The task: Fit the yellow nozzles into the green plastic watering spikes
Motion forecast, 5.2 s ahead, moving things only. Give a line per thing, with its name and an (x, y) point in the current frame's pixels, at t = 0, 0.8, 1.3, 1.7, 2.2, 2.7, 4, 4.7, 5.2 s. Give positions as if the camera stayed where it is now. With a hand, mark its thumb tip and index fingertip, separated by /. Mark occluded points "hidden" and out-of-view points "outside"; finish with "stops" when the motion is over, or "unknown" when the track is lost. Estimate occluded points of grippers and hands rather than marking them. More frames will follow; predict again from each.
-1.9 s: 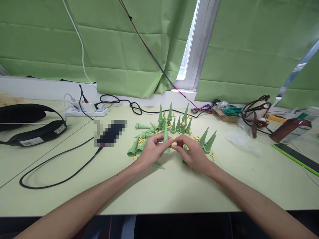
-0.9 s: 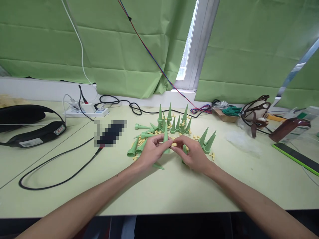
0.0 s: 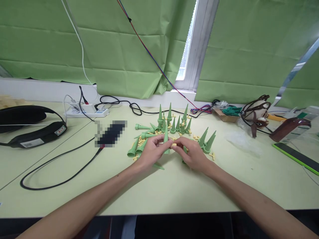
right hand: (174, 146)/(173, 148) (175, 147)/(174, 149) (175, 147)/(173, 146) (175, 148)/(173, 148) (175, 147)/(174, 150) (175, 148)/(174, 147) (175, 148)/(176, 152) (175, 148)/(176, 153) (174, 150)/(179, 155)

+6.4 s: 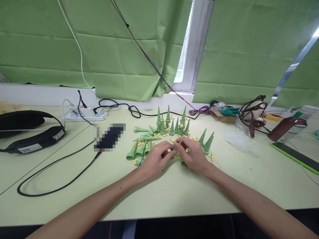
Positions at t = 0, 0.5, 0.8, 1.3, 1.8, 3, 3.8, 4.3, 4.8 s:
green plastic watering spike: (173, 147) (178, 143) (178, 146) (173, 119) stops
left hand: (176, 151)/(178, 153) (173, 150)/(172, 153) (177, 162)/(171, 169) (178, 164)/(171, 173) stops
right hand: (177, 144)/(176, 148) (181, 138)/(180, 143) (176, 142)/(176, 146) (172, 110)/(174, 116) (171, 107)/(172, 113) (171, 114)/(172, 118) (158, 140)/(157, 137) (157, 140)/(159, 140) (167, 136)/(166, 138)

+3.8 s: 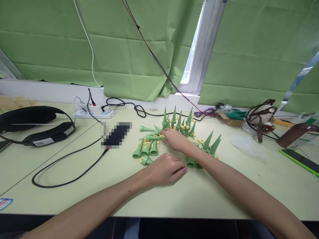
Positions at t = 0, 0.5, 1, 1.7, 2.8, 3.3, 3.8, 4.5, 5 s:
green plastic watering spike: (168, 125) (168, 125) (168, 128) (177, 145) (174, 145) (175, 147) (175, 146) (174, 146) (173, 149)
left hand: (186, 169)/(178, 176) (186, 169)/(177, 176) (185, 167)/(177, 174) (177, 151)/(176, 145) (176, 151)/(171, 154) (176, 154)/(171, 141) (173, 150)/(165, 141) (167, 143)/(163, 147) (169, 143)/(164, 149)
right hand: (163, 140)/(162, 137) (162, 140)/(164, 140) (172, 136)/(172, 138) (181, 138)/(179, 141) (179, 140)/(179, 142) (176, 143)/(175, 139) (176, 143)/(174, 141) (175, 143)/(174, 141) (174, 144)/(171, 136)

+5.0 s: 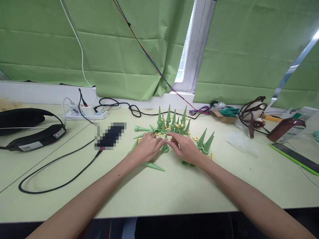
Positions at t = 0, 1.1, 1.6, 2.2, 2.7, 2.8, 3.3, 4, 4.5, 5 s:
green plastic watering spike: (165, 146) (165, 146) (165, 146) (165, 146) (165, 146) (165, 146) (165, 146) (166, 143) (167, 143) (165, 139)
small yellow nozzle: hidden (169, 142) (169, 144) (171, 145) (172, 140) (172, 139) (173, 138) stops
left hand: (163, 142)/(159, 149) (165, 143)/(171, 144) (165, 141)/(168, 143) (168, 141)/(169, 144) (168, 142)/(168, 147) (168, 142)/(167, 146) (162, 136)/(163, 138) (167, 149)/(167, 143) (166, 150)/(165, 150) (170, 142)/(163, 145)
right hand: (168, 143)/(166, 136) (171, 145)/(168, 143) (173, 145)/(170, 149) (174, 144)/(170, 145) (173, 143)/(170, 140) (172, 144)/(170, 141) (175, 141)/(173, 142) (177, 137)/(176, 140) stops

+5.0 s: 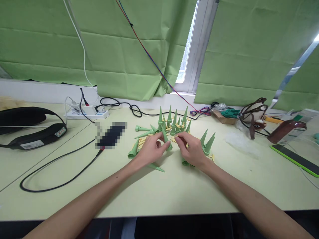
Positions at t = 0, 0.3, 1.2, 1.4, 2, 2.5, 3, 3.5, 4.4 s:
left hand: (171, 142)/(164, 145) (169, 135)/(162, 143) (169, 134)/(165, 139) (169, 135)/(164, 140) (169, 136)/(163, 141) (170, 137)/(163, 141) (170, 139)/(166, 141) (171, 142)/(169, 142) (168, 143)/(169, 134)

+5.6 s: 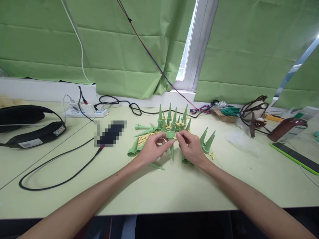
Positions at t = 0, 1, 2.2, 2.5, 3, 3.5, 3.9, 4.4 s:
green plastic watering spike: (171, 143) (170, 140) (171, 135) (171, 136) (171, 136) (173, 143) (172, 142) (171, 138)
left hand: (175, 143)/(165, 145) (170, 142)/(167, 139) (173, 142)/(172, 143) (173, 142)/(174, 139) (174, 139)/(167, 137) (173, 136)/(173, 146) (176, 142)/(169, 146) (174, 143)/(173, 139)

